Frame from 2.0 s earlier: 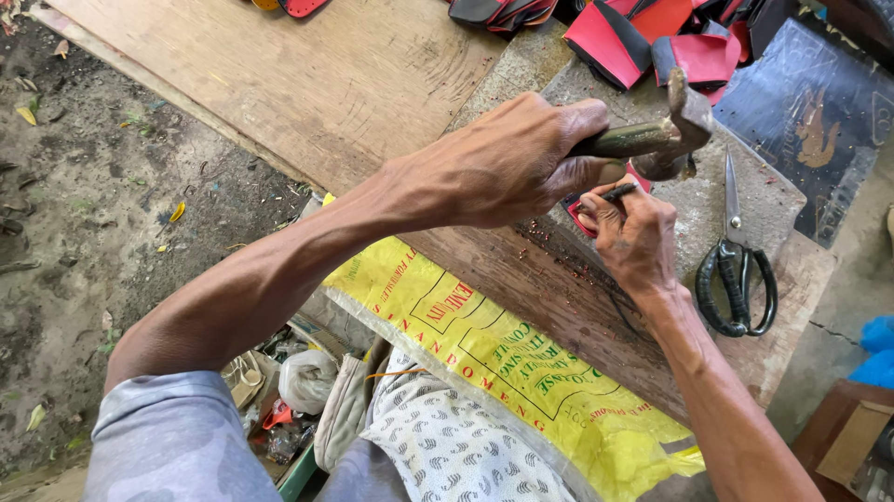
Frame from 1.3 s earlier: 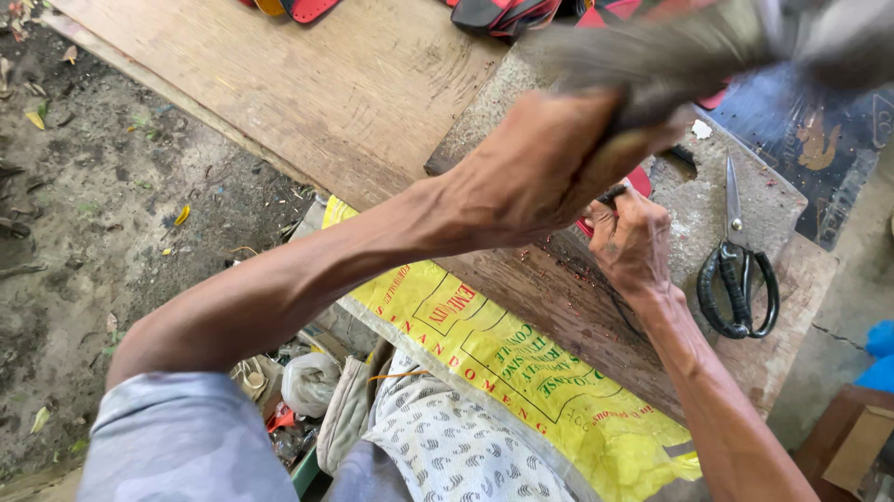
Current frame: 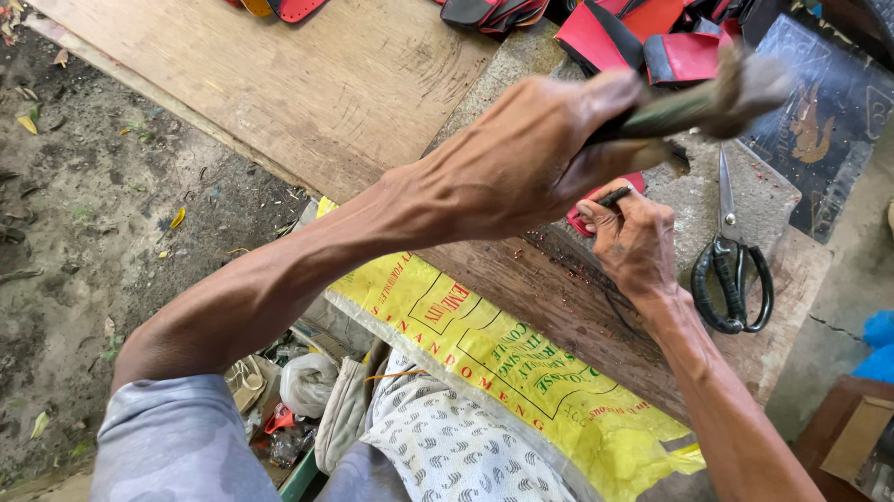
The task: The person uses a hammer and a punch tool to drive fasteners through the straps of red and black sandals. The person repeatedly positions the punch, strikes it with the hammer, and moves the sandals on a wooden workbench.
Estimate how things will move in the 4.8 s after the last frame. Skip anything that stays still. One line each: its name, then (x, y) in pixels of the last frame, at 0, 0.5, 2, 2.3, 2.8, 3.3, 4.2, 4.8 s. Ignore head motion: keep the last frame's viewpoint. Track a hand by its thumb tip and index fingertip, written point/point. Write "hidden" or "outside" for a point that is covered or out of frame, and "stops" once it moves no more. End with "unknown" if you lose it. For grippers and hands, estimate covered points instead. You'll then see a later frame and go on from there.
claw hammer with dark handle: (676, 112) (593, 108) (483, 118) (483, 118) (483, 118) (483, 118) (483, 114) (583, 101)
slim metal punch tool: (609, 198) (613, 203) (685, 226) (657, 197) (621, 185) (634, 184) (602, 184) (598, 188)
red and black sandal strap: (601, 204) (601, 204) (610, 179) (605, 181) (603, 173) (602, 173) (591, 174) (591, 174)
left hand: (675, 162)/(652, 115) (577, 139)/(560, 129) (587, 161)/(594, 161) (562, 181)/(581, 153) (564, 185)/(580, 161) (563, 196)/(576, 161) (454, 126)/(451, 118) (559, 133)/(530, 137)
right hand: (584, 200)/(593, 206) (588, 202)/(600, 210) (708, 218)/(698, 221) (641, 190)/(636, 195) (595, 190)/(594, 194) (609, 185)/(610, 188) (585, 190)/(586, 194) (574, 192)/(587, 193)

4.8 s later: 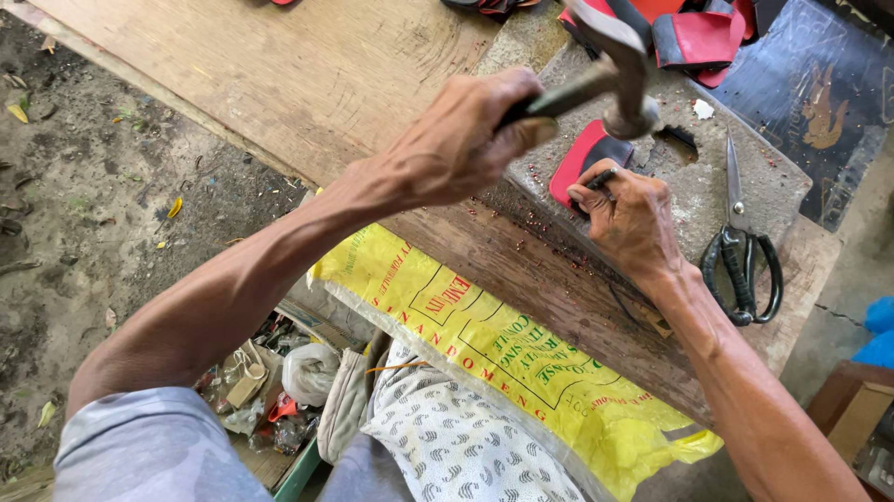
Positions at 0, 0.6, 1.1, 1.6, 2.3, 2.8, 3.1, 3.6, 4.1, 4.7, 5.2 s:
claw hammer with dark handle: (580, 91) (661, 69) (619, 12) (503, 127) (502, 135) stops
slim metal punch tool: (596, 181) (593, 183) (593, 181) (630, 178) (690, 191) (723, 193) (710, 196) (703, 199) (690, 229) (694, 198) (621, 202)
red and black sandal strap: (587, 162) (587, 162) (587, 162) (587, 162) (626, 148) (655, 172) (656, 183) (660, 187) (652, 203) (635, 189) (627, 187)
left hand: (555, 125)/(524, 129) (601, 143)/(570, 122) (640, 92)/(617, 85) (497, 140)/(503, 115) (605, 192)/(621, 158) (597, 170)/(596, 155) (586, 174)/(603, 158) (595, 168)/(637, 141) (585, 194)/(606, 175) (586, 183)/(599, 172) (530, 119)/(530, 89)
right hand: (571, 185)/(585, 186) (571, 188)/(584, 188) (573, 183)/(579, 183) (618, 168)/(618, 182) (709, 175)/(686, 184) (737, 181)/(710, 189) (710, 182)/(695, 192) (697, 186)/(688, 188) (689, 219)/(678, 220) (672, 190)/(669, 196) (598, 201)/(599, 202)

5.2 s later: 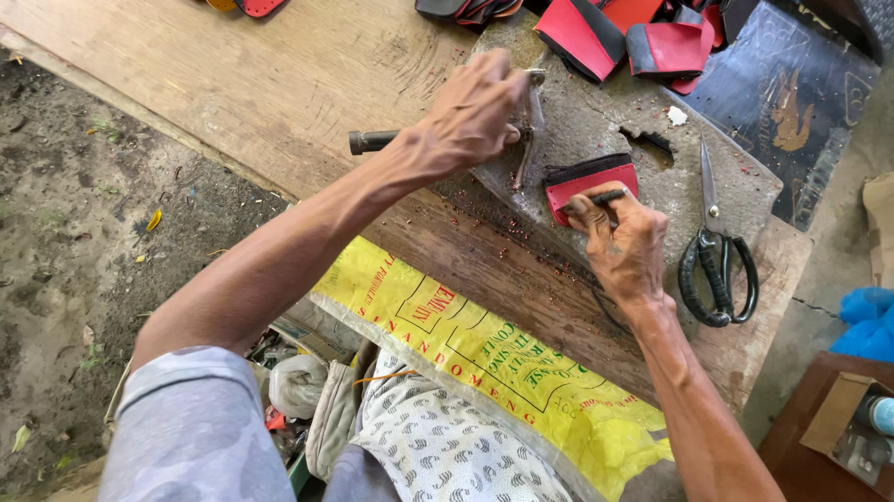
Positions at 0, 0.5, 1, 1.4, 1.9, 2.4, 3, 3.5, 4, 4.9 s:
claw hammer with dark handle: (475, 135) (483, 83) (648, 92) (623, 110) (600, 125) (601, 120) (643, 121) (615, 166) (602, 168) (535, 124)
red and black sandal strap: (591, 184) (591, 184) (591, 184) (591, 184) (591, 184) (591, 184) (591, 184) (591, 184) (575, 188) (557, 191)
left hand: (507, 119)/(506, 90) (503, 102)/(477, 100) (644, 131)/(611, 106) (685, 90)/(660, 73) (582, 158)/(549, 143) (579, 155)/(546, 131) (631, 157)/(588, 131) (582, 189)/(574, 162) (576, 200)/(554, 193) (528, 166)/(515, 143)

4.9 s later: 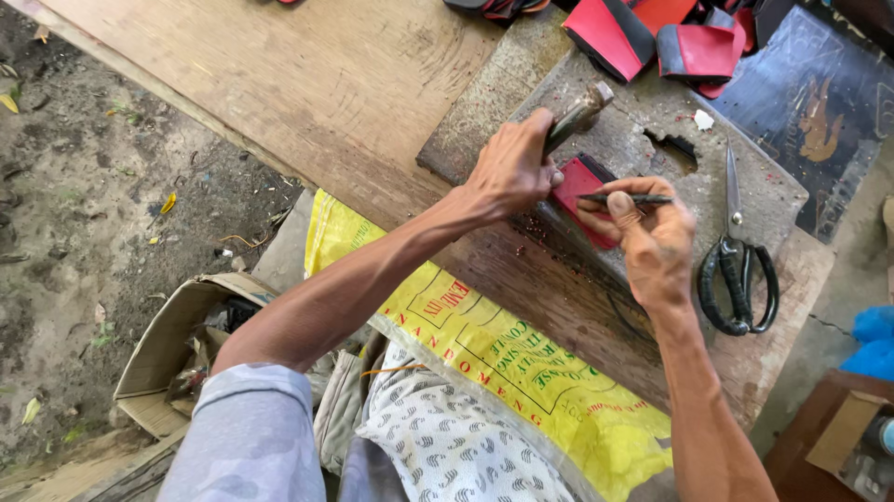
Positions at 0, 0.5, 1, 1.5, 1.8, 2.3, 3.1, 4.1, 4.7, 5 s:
claw hammer with dark handle: (563, 125) (566, 122) (562, 91) (631, 112) (702, 26) (600, 115) hidden (723, 13) (622, 132) (635, 129)
slim metal punch tool: (624, 199) (616, 192) (600, 186) (591, 176) (592, 173) (601, 173) hidden (613, 186) (624, 193) (624, 192)
red and black sandal strap: (587, 197) (587, 193) (568, 211) stops
left hand: (551, 168)/(540, 144) (552, 169)/(544, 141) (543, 136)/(532, 125) (615, 145)/(580, 132) (635, 102)/(609, 87) (570, 150)/(540, 156) (680, 86)/(705, 45) (677, 113)/(683, 60) (602, 163)/(564, 148) (601, 163)/(565, 147)
right hand: (613, 200)/(614, 195) (613, 182)/(610, 190) (584, 177)/(588, 185) (567, 175)/(579, 181) (576, 171)/(581, 178) (587, 168)/(590, 173) (595, 174)/(598, 201) (589, 188)/(594, 199) (607, 188)/(607, 194) (609, 188)/(607, 197)

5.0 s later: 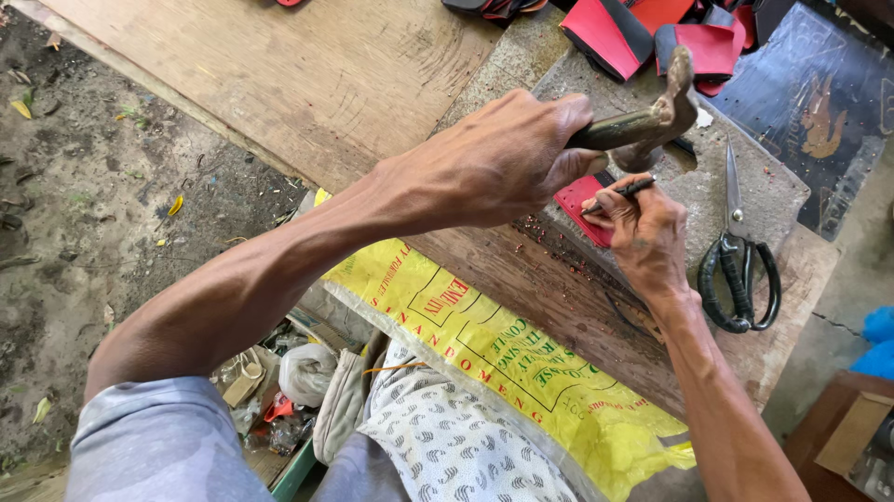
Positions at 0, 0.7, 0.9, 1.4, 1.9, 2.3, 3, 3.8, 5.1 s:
claw hammer with dark handle: (626, 130) (551, 114) (544, 110) (544, 107) (561, 113) (561, 110) (533, 78) hidden (648, 89)
slim metal punch tool: (620, 192) (663, 206) (654, 201) (624, 195) (678, 191) (596, 190) (594, 186) (593, 191) (586, 188)
red and black sandal strap: (585, 204) (602, 193) (590, 192) (571, 186) (578, 190) (565, 183) (558, 202) stops
left hand: (593, 163)/(559, 147) (553, 172)/(535, 144) (544, 167)/(531, 137) (556, 177)/(525, 133) (553, 181)/(530, 137) (555, 179)/(530, 136) (540, 124)/(497, 114) (604, 106)/(629, 65) (622, 138)/(602, 105)
right hand: (604, 188)/(604, 198) (611, 209)/(648, 202) (607, 201)/(628, 209) (581, 197)/(614, 199) (691, 168)/(660, 189) (583, 182)/(587, 187) (578, 177)/(589, 183) (575, 182)/(581, 182) (563, 189)/(579, 195)

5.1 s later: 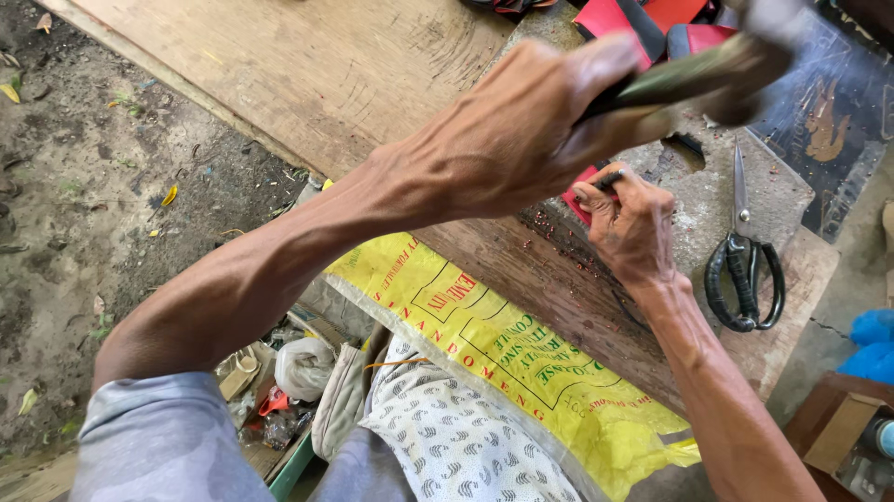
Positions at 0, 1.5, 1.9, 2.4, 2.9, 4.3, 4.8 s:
claw hammer with dark handle: (684, 78) (750, 13) (634, 133) (647, 131) (784, 87) (622, 126) (621, 74)
slim metal punch tool: (602, 183) hidden (632, 194) (633, 196) (630, 198) (640, 195) (637, 195)
red and black sandal strap: (580, 192) (580, 192) (580, 192) (580, 192) hidden (617, 173) (620, 169)
left hand: (655, 128)/(633, 94) (784, 88)/(727, 62) (618, 160)/(577, 148) (619, 164)/(579, 144) (731, 141)/(719, 99) (597, 182)/(592, 134) (627, 110)/(576, 101)
right hand: (578, 183)/(594, 189) (611, 191)/(614, 204) (617, 183)/(616, 195) (614, 192)/(612, 199) (617, 202)/(617, 208) (627, 192)/(625, 202) (625, 191)/(621, 200)

